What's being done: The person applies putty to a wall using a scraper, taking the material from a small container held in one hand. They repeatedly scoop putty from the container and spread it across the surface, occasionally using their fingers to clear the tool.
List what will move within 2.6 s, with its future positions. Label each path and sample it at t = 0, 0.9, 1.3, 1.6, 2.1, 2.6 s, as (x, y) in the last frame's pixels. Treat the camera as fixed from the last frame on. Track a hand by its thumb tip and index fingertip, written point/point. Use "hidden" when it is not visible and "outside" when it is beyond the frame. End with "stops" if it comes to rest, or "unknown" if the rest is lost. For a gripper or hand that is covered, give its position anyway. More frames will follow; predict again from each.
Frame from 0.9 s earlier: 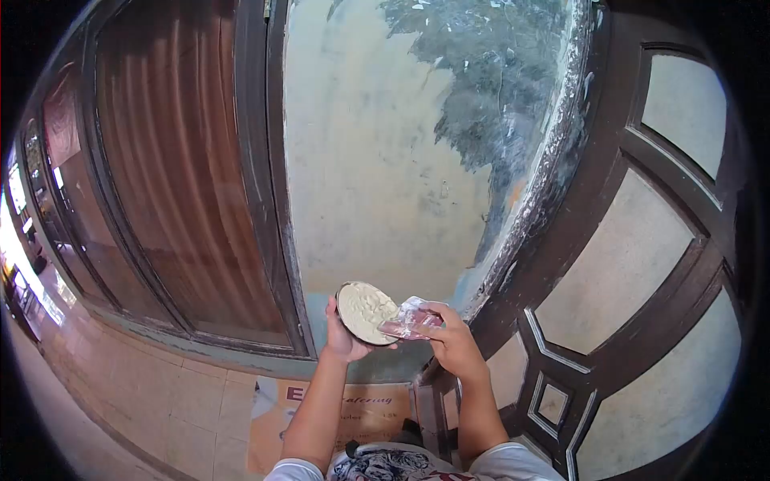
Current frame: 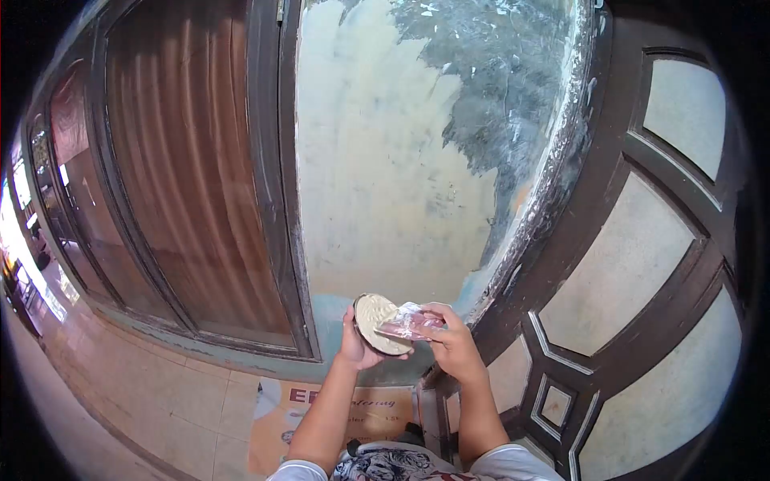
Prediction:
round putty container: (381, 325) (378, 299) (372, 291) (371, 286) (364, 278) (362, 281)
red-handled putty scraper: (407, 323) (484, 150) (469, 129) (470, 124) (466, 129) (473, 123)
left hand: (343, 303)/(394, 303) (329, 290)/(383, 272) (325, 291)/(368, 263) (323, 287)/(365, 258) (314, 277)/(363, 252) (313, 282)/(360, 252)
right hand: (432, 339)/(413, 328) (489, 137)/(499, 131) (467, 119)/(480, 111) (471, 112)/(487, 107) (470, 111)/(487, 112) (475, 103)/(493, 104)

